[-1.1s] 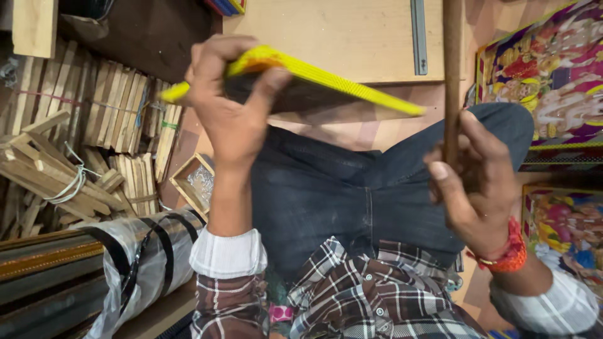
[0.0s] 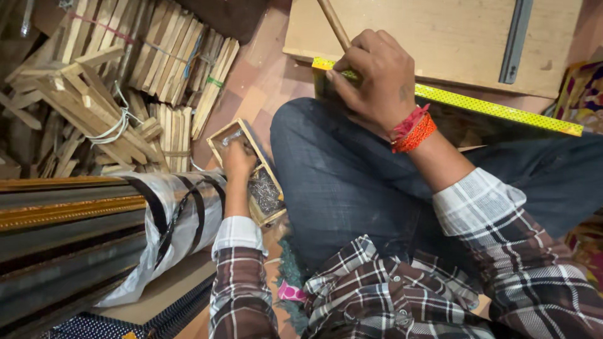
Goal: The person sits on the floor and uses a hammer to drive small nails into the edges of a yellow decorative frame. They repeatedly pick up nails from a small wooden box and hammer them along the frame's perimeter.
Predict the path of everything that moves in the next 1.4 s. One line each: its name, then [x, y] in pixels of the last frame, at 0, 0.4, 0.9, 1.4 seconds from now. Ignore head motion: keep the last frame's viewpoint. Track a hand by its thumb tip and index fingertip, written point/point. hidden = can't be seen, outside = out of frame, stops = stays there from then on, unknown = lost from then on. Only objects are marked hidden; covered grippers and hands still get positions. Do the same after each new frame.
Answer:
wooden-handled hammer: [335, 26] [340, 34] [337, 36] [340, 42]
left hand: [246, 145]/[247, 141] [242, 131]/[238, 135] [313, 82]/[310, 63] [321, 78]/[320, 73]
right hand: [331, 74]/[345, 71] [335, 77]/[347, 76] [333, 83]/[344, 80] [338, 86]/[341, 65]

